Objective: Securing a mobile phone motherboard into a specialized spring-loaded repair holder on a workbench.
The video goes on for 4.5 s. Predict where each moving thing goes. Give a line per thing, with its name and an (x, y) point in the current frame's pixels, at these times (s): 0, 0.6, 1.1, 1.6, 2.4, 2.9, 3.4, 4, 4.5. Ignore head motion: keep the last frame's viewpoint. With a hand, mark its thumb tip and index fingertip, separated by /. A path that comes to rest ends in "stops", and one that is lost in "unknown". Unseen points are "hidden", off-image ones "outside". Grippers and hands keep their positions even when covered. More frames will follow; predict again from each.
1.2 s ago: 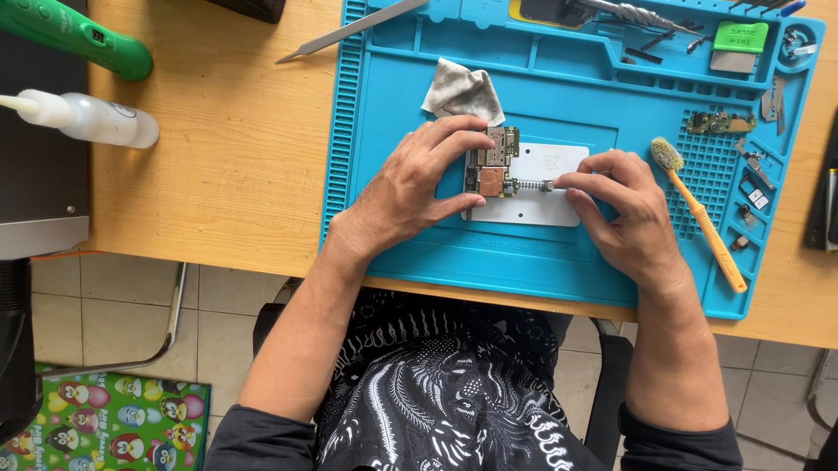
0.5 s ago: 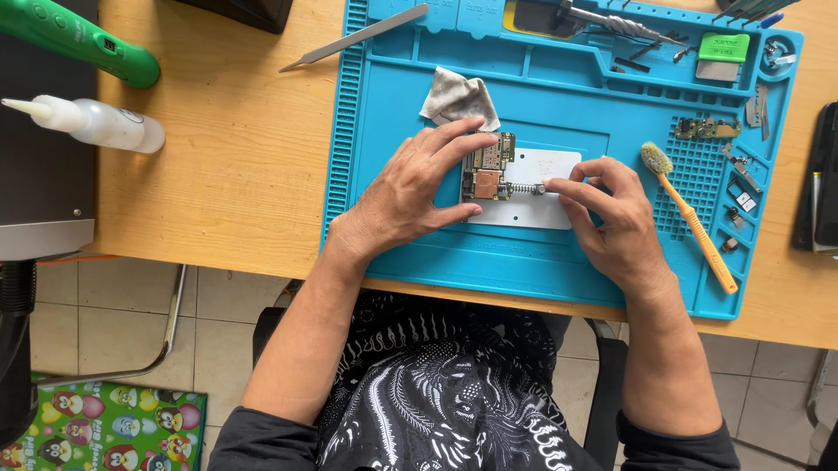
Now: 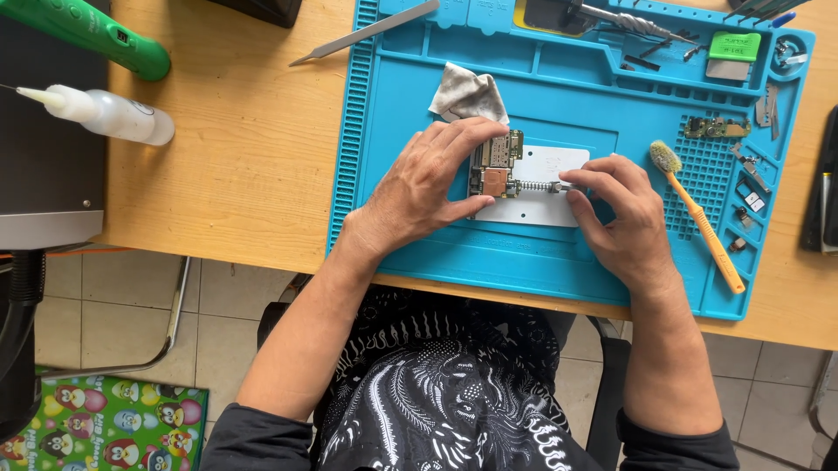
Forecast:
silver spring-loaded board holder: (530, 186) (530, 185) (530, 187) (530, 199) (533, 197) (535, 192) (533, 197) (520, 208) (515, 205)
phone motherboard with copper shield: (496, 164) (497, 164) (496, 164) (502, 165) (492, 175) (494, 171) (492, 173) (492, 180) (490, 184)
left hand: (491, 201)/(505, 127) (487, 202)/(505, 135) (486, 199)/(506, 132) (495, 246)/(514, 160) (485, 192)/(486, 158) (490, 189)/(484, 159) (487, 185)/(484, 162) (455, 222)/(480, 186) (499, 226)/(496, 155)
right hand: (571, 188)/(561, 172) (568, 190)/(565, 182) (571, 191)/(557, 179) (574, 208)/(561, 199) (580, 187)/(567, 188) (580, 183)/(571, 174) (576, 191)/(570, 178) (562, 209)/(563, 204) (531, 209)/(516, 198)

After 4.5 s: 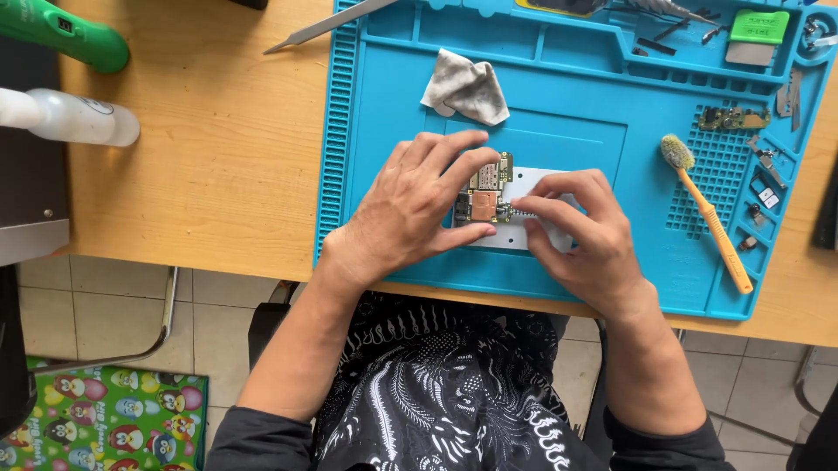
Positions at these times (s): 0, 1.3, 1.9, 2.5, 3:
left hand: (497, 231)/(494, 156) (490, 222)/(508, 156) (481, 221)/(500, 166) stops
right hand: (531, 212)/(516, 201) (489, 228)/(500, 175) (493, 225)/(502, 172) (491, 226)/(501, 173) (562, 218)/(570, 210)

